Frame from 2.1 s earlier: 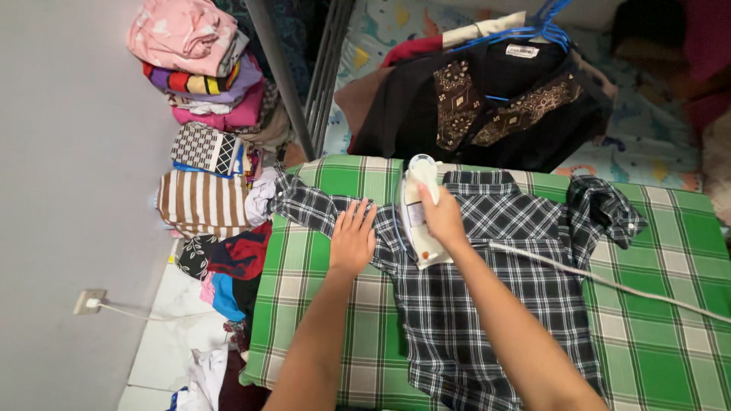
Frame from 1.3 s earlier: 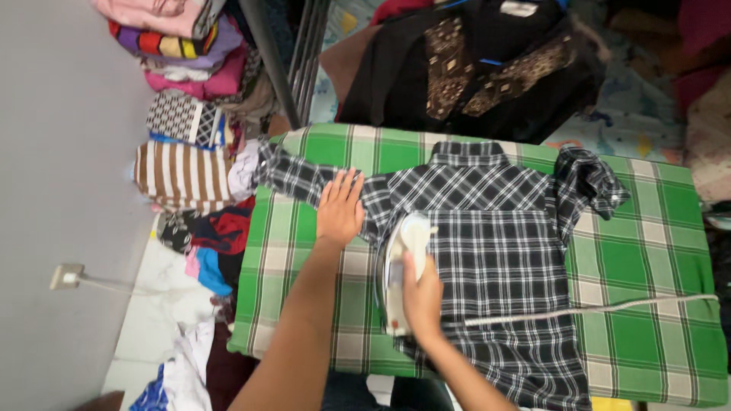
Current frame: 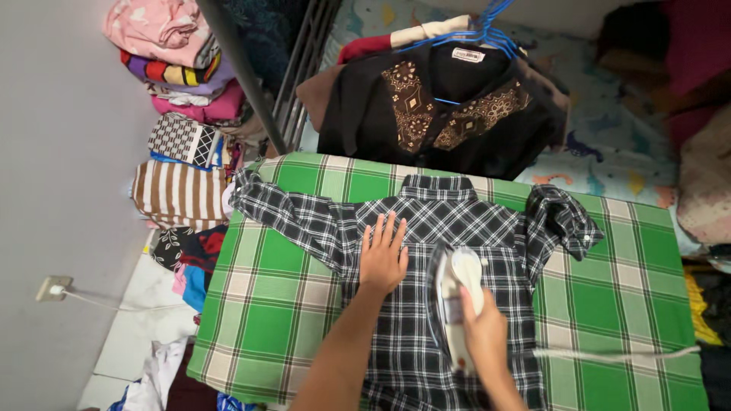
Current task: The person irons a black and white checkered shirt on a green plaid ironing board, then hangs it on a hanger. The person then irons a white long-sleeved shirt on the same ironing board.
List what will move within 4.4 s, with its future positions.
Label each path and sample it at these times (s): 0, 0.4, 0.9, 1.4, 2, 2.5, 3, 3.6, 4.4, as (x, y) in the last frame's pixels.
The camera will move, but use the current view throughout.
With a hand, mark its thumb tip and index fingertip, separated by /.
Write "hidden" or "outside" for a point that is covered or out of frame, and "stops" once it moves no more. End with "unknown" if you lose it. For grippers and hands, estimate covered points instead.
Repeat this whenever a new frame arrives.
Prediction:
white electric iron: (457, 306) (446, 213) (487, 334) (488, 253) (511, 292) (582, 334) (601, 340) (615, 349) (615, 349)
black and white checkered shirt: (432, 285) (432, 285) (432, 285) (432, 285) (432, 285) (432, 285) (448, 293) (356, 272) (349, 273)
left hand: (405, 248)/(403, 219) (404, 245)/(403, 216) (406, 248)/(406, 219) (404, 251)/(403, 222) (404, 241)/(408, 212) (402, 236)/(405, 209) (378, 219)/(366, 212) (264, 217)/(251, 214) (399, 313)/(403, 309)
right hand: (465, 291)/(468, 297) (450, 188)/(460, 193) (507, 329)/(512, 332) (505, 231)/(509, 240) (528, 272)/(532, 278) (616, 320)/(621, 333) (636, 285)/(667, 285) (557, 249)/(561, 229) (545, 264)/(539, 253)

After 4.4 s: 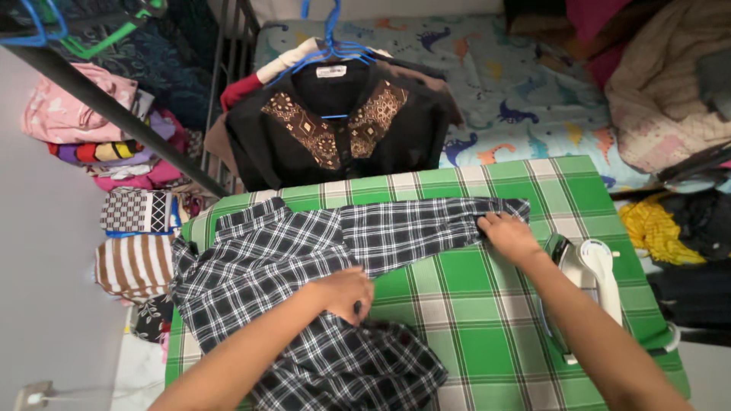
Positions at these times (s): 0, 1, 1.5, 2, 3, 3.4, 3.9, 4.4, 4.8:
white electric iron: (580, 299) (601, 285) (529, 256) (401, 247) (517, 239) (435, 236) (335, 237) (437, 232) (551, 276)
left hand: (355, 323)/(358, 318) (341, 238)/(337, 211) (341, 242)/(337, 215) (320, 238)/(312, 212) (306, 243)/(301, 215) (304, 242)/(297, 214) (300, 240)/(280, 216) stops
right hand: (493, 235)/(485, 227) (621, 253)/(621, 282) (542, 222)/(552, 249) (402, 211)/(418, 234) (542, 203)/(543, 225) (446, 201)/(454, 220) (326, 214)/(345, 219) (431, 203)/(455, 206) (554, 242)/(574, 256)

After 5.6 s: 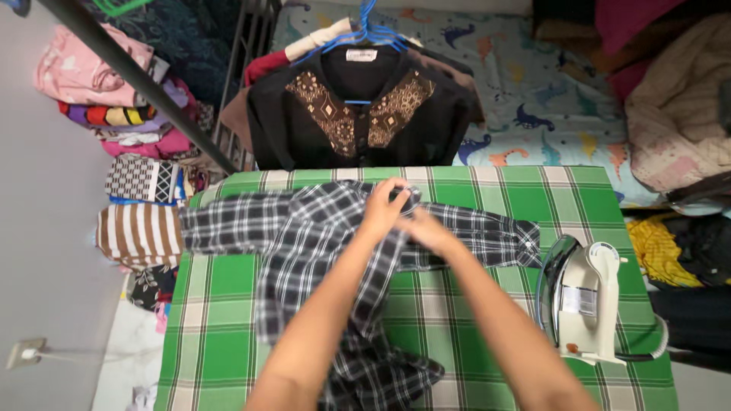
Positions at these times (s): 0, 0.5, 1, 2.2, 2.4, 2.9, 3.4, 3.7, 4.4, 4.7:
white electric iron: (583, 303) (583, 303) (583, 303) (612, 295) (632, 279) (437, 260) (396, 236) (341, 244) (303, 260) (396, 236)
black and white checkered shirt: (331, 280) (485, 276) (495, 271) (501, 272) (500, 270) (493, 260) (442, 250) stops
left hand: (406, 193)/(404, 183) (309, 225)/(293, 202) (298, 229)/(282, 218) (449, 205)/(449, 193) (413, 195)/(404, 182) (301, 244)/(292, 243) (250, 250)/(241, 244) (248, 264)/(228, 245) (249, 254)/(237, 240) (308, 260)/(303, 229)
right hand: (393, 220)/(392, 211) (570, 198)/(550, 183) (429, 295)/(416, 242) (618, 257)/(621, 289) (621, 251)/(645, 258) (438, 230)/(459, 235) (394, 236)/(399, 221) (345, 246)/(351, 229) (290, 251)/(314, 233) (383, 217)/(405, 208)

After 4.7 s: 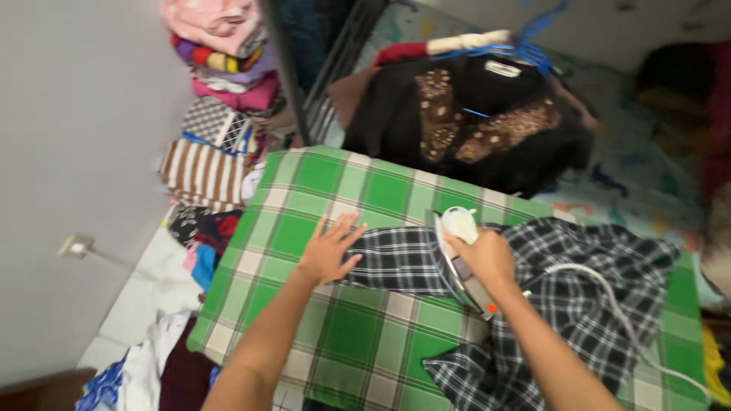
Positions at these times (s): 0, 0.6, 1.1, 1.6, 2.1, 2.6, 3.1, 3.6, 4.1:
white electric iron: (463, 263) (471, 288) (339, 254) (388, 254) (517, 308) (597, 373) (667, 312) (661, 337) (658, 323)
black and white checkered shirt: (554, 314) (554, 314) (554, 314) (554, 314) (554, 314) (522, 294) (457, 287) (440, 288) (440, 288)
left hand: (360, 256)/(365, 224) (360, 238)/(371, 214) (294, 201)/(297, 186) (343, 206)/(345, 182) (416, 261)/(429, 235) (381, 210)/(374, 205) (356, 190)/(351, 169) (391, 229)/(392, 200) (393, 230)/(391, 201)
right hand: (447, 239)/(469, 237) (460, 284)/(469, 272) (332, 247)/(351, 239) (378, 237)/(396, 232) (509, 276)/(530, 289) (599, 356)/(602, 352) (663, 327)/(684, 326) (628, 347)/(645, 345) (625, 333)/(659, 341)

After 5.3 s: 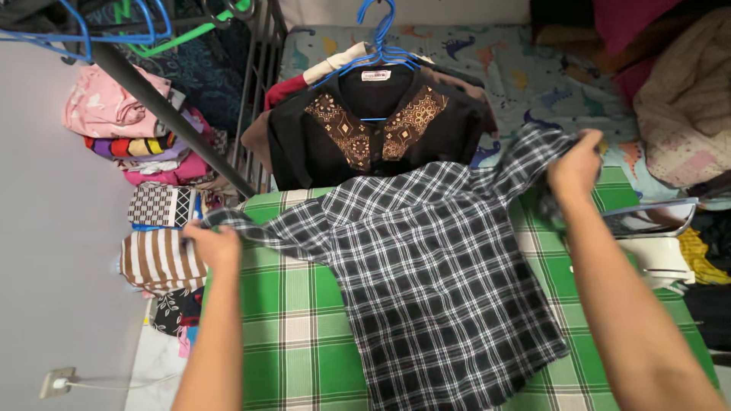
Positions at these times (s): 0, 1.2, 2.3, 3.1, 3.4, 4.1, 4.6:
white electric iron: (640, 242) (640, 242) (617, 234) (493, 261) (499, 234) (469, 313) (446, 225)
black and white checkered shirt: (434, 280) (408, 272) (400, 262) stops
left hand: (227, 227)/(191, 223) (321, 310)/(318, 289) (365, 276)/(363, 248) (352, 273)/(354, 244) stops
right hand: (552, 165)/(579, 143) (501, 289)/(494, 263) (623, 242)/(628, 242) (480, 233)/(512, 237) (478, 208)/(509, 216) (452, 285)/(480, 296) (429, 198)/(450, 202)

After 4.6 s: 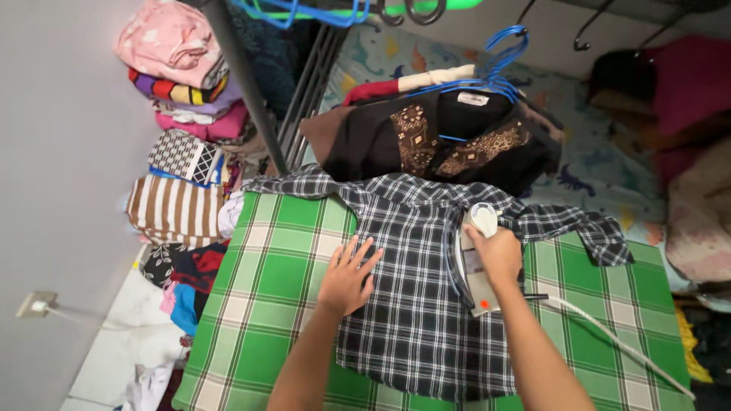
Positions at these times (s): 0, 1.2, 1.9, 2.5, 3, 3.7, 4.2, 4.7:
white electric iron: (475, 258) (430, 257) (397, 356) (386, 251) (367, 350) (474, 268) (479, 307) (537, 352)
left hand: (370, 278)/(380, 250) (371, 281)/(381, 253) (354, 239)/(368, 215) (328, 213)/(350, 186) (364, 209)/(371, 188) (388, 253)/(395, 228) (392, 268)/(391, 241) (424, 302)/(415, 273)
right hand: (466, 228)/(483, 237) (416, 231)/(435, 236) (375, 346)/(399, 339) (381, 220)/(392, 221) (344, 355)/(365, 343) (460, 251)/(481, 254) (472, 321)/(478, 310) (534, 371)/(535, 346)

